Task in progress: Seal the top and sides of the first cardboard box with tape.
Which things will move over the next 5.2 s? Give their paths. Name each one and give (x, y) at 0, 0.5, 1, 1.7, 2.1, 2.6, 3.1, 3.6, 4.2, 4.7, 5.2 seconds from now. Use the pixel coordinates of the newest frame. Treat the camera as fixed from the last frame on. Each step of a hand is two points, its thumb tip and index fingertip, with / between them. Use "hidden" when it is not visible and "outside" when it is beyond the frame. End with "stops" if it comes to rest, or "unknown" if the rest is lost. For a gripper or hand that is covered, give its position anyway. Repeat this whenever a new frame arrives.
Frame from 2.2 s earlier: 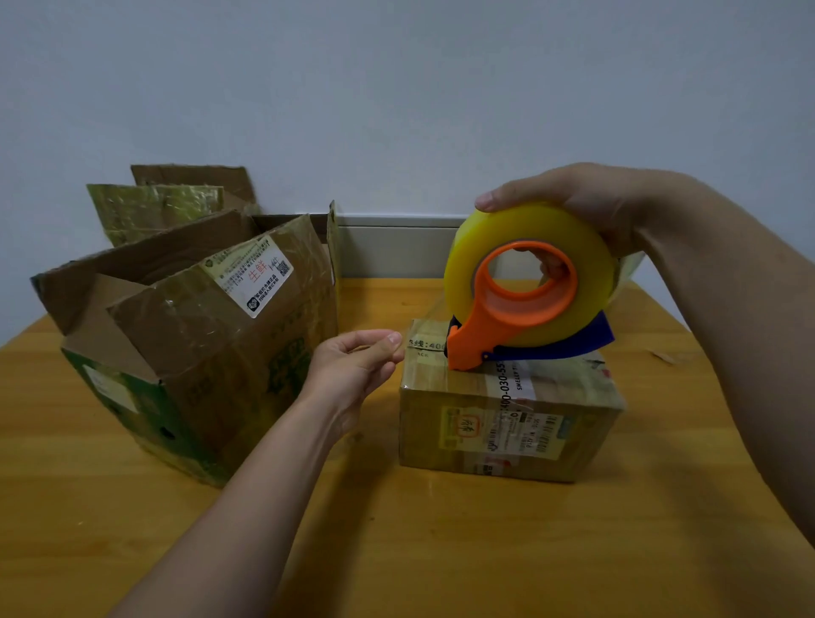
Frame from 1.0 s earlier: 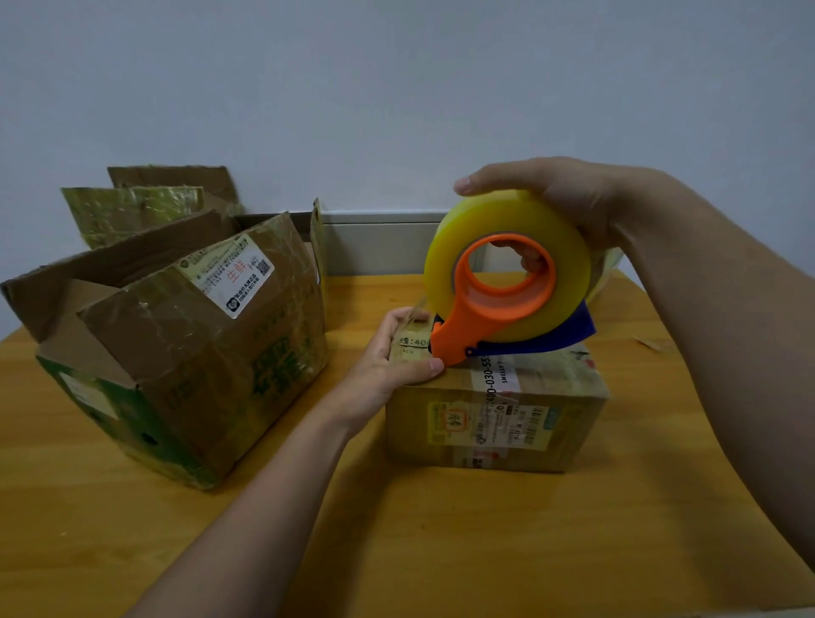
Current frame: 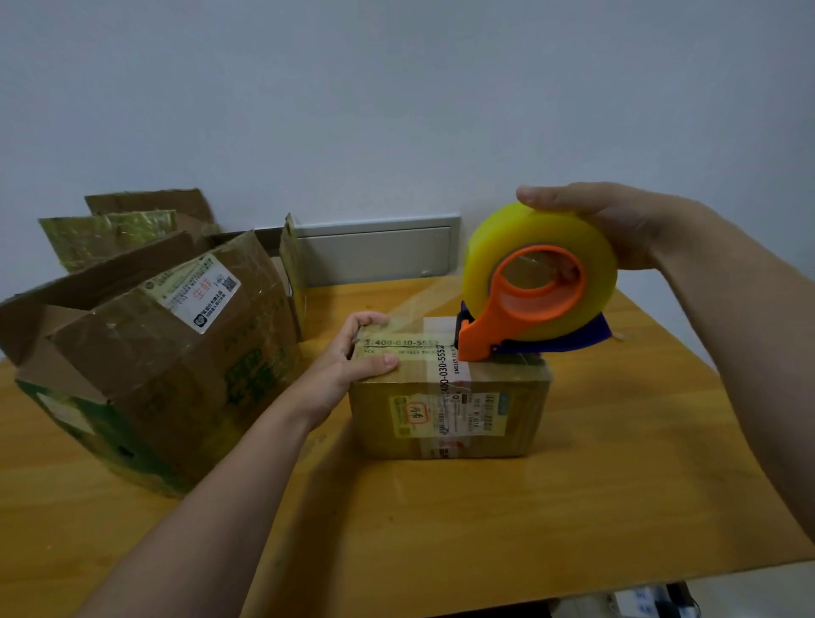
orange tape dispenser with yellow tape roll: (536, 283) (574, 278) (576, 278) (580, 277) (586, 277) (652, 281) (626, 351) (613, 374) (579, 375) (580, 375) (584, 382)
small closed cardboard box with labels: (448, 389) (448, 388) (447, 387) (454, 390) (452, 390) (458, 393) (460, 393) (464, 396) (436, 387) (427, 387) (411, 391)
left hand: (397, 361)/(389, 324) (396, 361)/(391, 322) (405, 367)/(395, 320) (542, 304)/(534, 249) (486, 382)/(478, 311) (486, 384)/(471, 294) (483, 381)/(467, 301) (492, 386)/(486, 307) (535, 396)/(534, 323) (526, 393)/(522, 322) (513, 389)/(514, 319)
right hand: (518, 194)/(499, 236) (539, 192)/(547, 227) (541, 194)/(533, 229) (555, 190)/(550, 233) (619, 216)/(574, 249) (604, 187)/(644, 220) (605, 284)/(619, 314) (614, 316)/(606, 337) (598, 331)/(560, 340) (567, 355)/(553, 327) (575, 368)/(565, 344)

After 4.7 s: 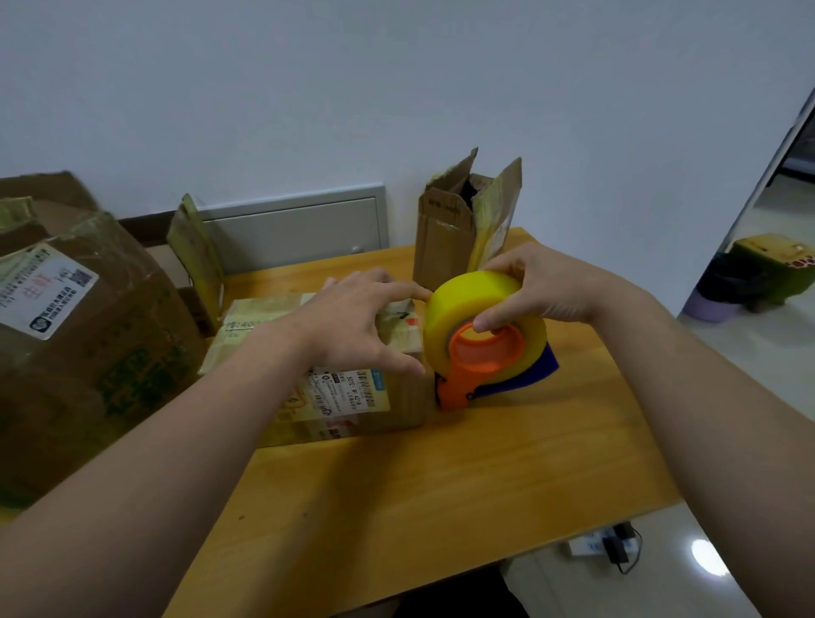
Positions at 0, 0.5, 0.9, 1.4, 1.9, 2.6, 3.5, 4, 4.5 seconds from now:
orange tape dispenser with yellow tape roll: (488, 340) (496, 347) (480, 354) (481, 350) (483, 357) (470, 363) (475, 370) (488, 378) (487, 383)
small closed cardboard box with labels: (322, 372) (307, 378) (305, 377) (308, 375) (307, 375) (283, 378) stops
left hand: (431, 366)/(432, 291) (419, 363)/(425, 288) (416, 363)/(421, 293) (418, 365)/(421, 297) (426, 373)/(419, 292) (394, 378)/(403, 309) (388, 380)/(394, 293) (388, 382)/(391, 297) (388, 382)/(391, 299)
right hand: (470, 321)/(461, 293) (482, 334)/(478, 310) (462, 351)/(459, 319) (489, 361)/(468, 311) (432, 303)/(488, 314) (437, 293)/(442, 300) (414, 297)/(453, 318) (454, 300)/(469, 307) (471, 333)/(477, 342)

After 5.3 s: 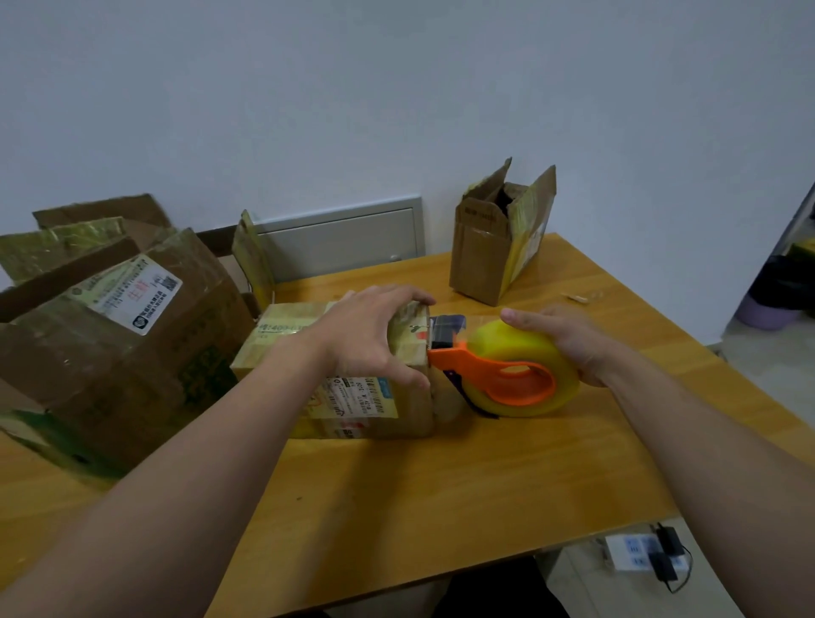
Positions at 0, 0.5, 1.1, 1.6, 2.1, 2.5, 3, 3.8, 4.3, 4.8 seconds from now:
orange tape dispenser with yellow tape roll: (509, 370) (504, 365) (525, 372) (503, 364) (559, 312) (547, 332) (530, 331) (533, 381) (531, 411) (521, 427)
left hand: (434, 379)/(435, 301) (434, 380)/(438, 302) (433, 380)/(438, 304) (430, 378)/(434, 302) (434, 379)/(438, 286) (443, 380)/(452, 317) (449, 381)/(437, 361) (476, 404)/(467, 340) (489, 459)/(453, 395) (493, 483)/(452, 400)
right hand: (494, 312)/(509, 350) (502, 326)/(506, 351) (549, 300)/(530, 348) (531, 338)/(500, 349) (559, 261)/(558, 291) (542, 296)/(544, 322) (532, 313)/(531, 321) (511, 354)/(519, 360) (495, 399)/(467, 396) (492, 421)/(459, 424)

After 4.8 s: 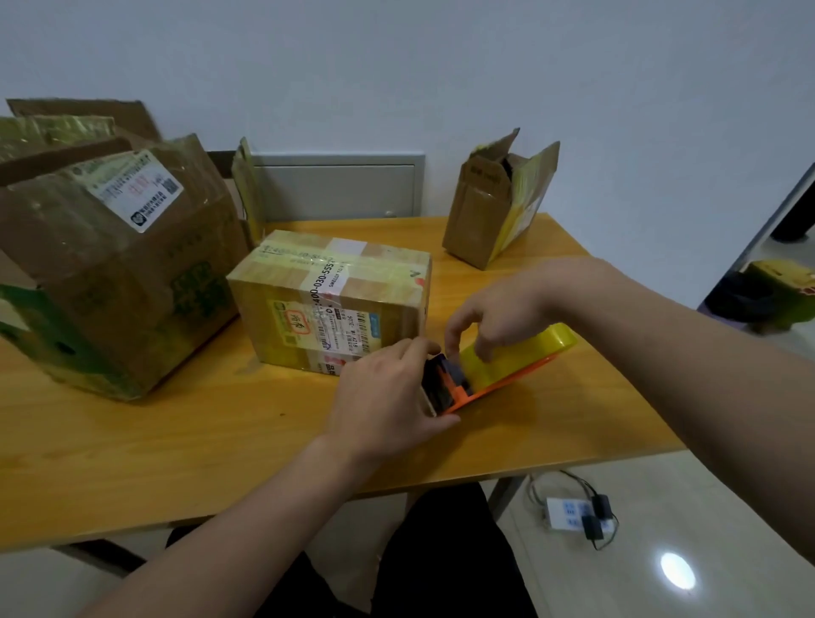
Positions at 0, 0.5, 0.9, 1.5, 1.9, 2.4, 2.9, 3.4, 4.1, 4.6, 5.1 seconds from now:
orange tape dispenser with yellow tape roll: (503, 363) (477, 365) (478, 362) (487, 363) (488, 365) (478, 385) (419, 404) (427, 353) (499, 348) (512, 351) (471, 346)
small closed cardboard box with labels: (331, 305) (331, 305) (331, 305) (331, 305) (331, 305) (331, 305) (331, 305) (337, 295) (370, 299) (387, 298) (387, 298)
left hand: (471, 410)/(442, 336) (450, 419)/(417, 358) (448, 423)/(410, 359) (455, 401)/(427, 358) (424, 371)/(413, 384) (389, 362)/(379, 375) (308, 323)/(296, 320) (326, 299)/(317, 248) (365, 256)/(327, 255) (392, 235)/(406, 267) (344, 292)/(339, 297)
right hand: (478, 355)/(446, 358) (433, 374)/(436, 379) (427, 375)/(439, 370) (449, 373)/(441, 374) (447, 377)/(426, 372) (435, 381)/(408, 355) (374, 388)/(350, 378) (388, 334)/(359, 325) (459, 317)/(422, 312) (469, 314)/(413, 311) (423, 309)/(378, 299)

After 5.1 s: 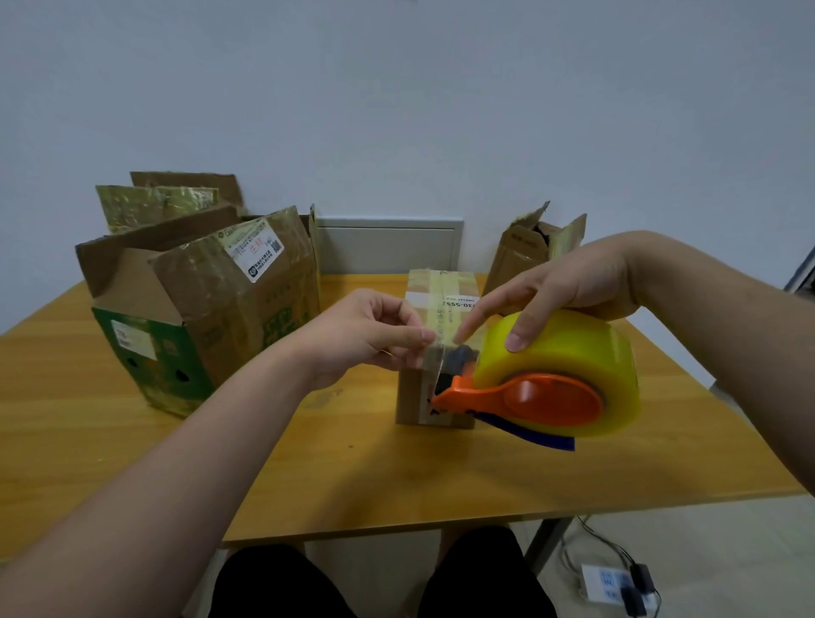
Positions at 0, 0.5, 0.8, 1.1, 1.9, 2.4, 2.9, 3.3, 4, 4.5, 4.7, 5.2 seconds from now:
orange tape dispenser with yellow tape roll: (548, 382) (573, 407) (578, 381) (573, 368) (581, 364) (573, 380) (569, 385) (563, 386) (567, 385) (588, 376) (614, 389) (607, 388)
left hand: (432, 336)/(425, 340) (411, 339)/(402, 343) (421, 326)/(411, 333) (420, 330)/(411, 334) (411, 326)/(403, 333) (411, 330)/(405, 337) (410, 335)/(406, 342) (409, 336)/(405, 341) (502, 316)/(498, 291) (511, 314)/(498, 307) stops
right hand: (510, 350)/(463, 343) (491, 349)/(507, 353) (509, 339)/(533, 355) (491, 336)/(521, 338) (511, 330)/(538, 337) (516, 342)/(532, 353) (509, 351)/(525, 352) (495, 341)/(529, 346) (501, 339)/(546, 346) (551, 307)/(546, 333) (559, 315)/(566, 345) (576, 340)/(601, 373)

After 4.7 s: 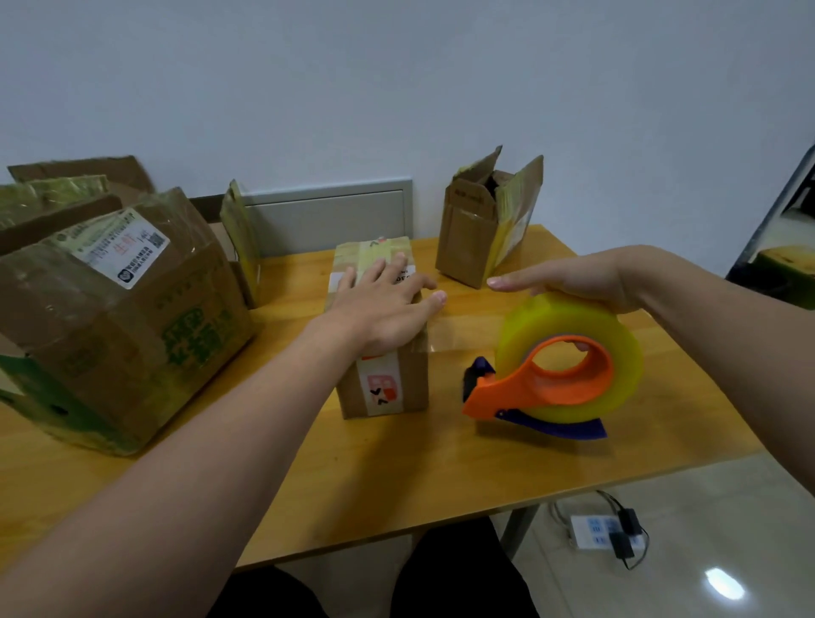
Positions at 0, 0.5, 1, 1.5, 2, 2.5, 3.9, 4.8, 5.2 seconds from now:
orange tape dispenser with yellow tape roll: (560, 367) (552, 368) (537, 365) (535, 362) (525, 355) (521, 362) (545, 363) (534, 349) (534, 349)
left hand: (442, 288)/(438, 279) (442, 287)/(436, 273) (435, 284)/(434, 272) (430, 282)/(433, 271) (425, 280)/(433, 268) (426, 280)/(430, 272) (430, 302)/(436, 282) (398, 321)/(399, 274) (380, 333)/(379, 299)
right hand: (490, 288)/(508, 318) (509, 316)/(545, 349) (518, 329)/(523, 321) (519, 315)/(537, 341) (521, 324)/(518, 338) (521, 324)/(519, 341) (488, 353)/(537, 318) (396, 303)/(384, 291) (397, 323)/(390, 292)

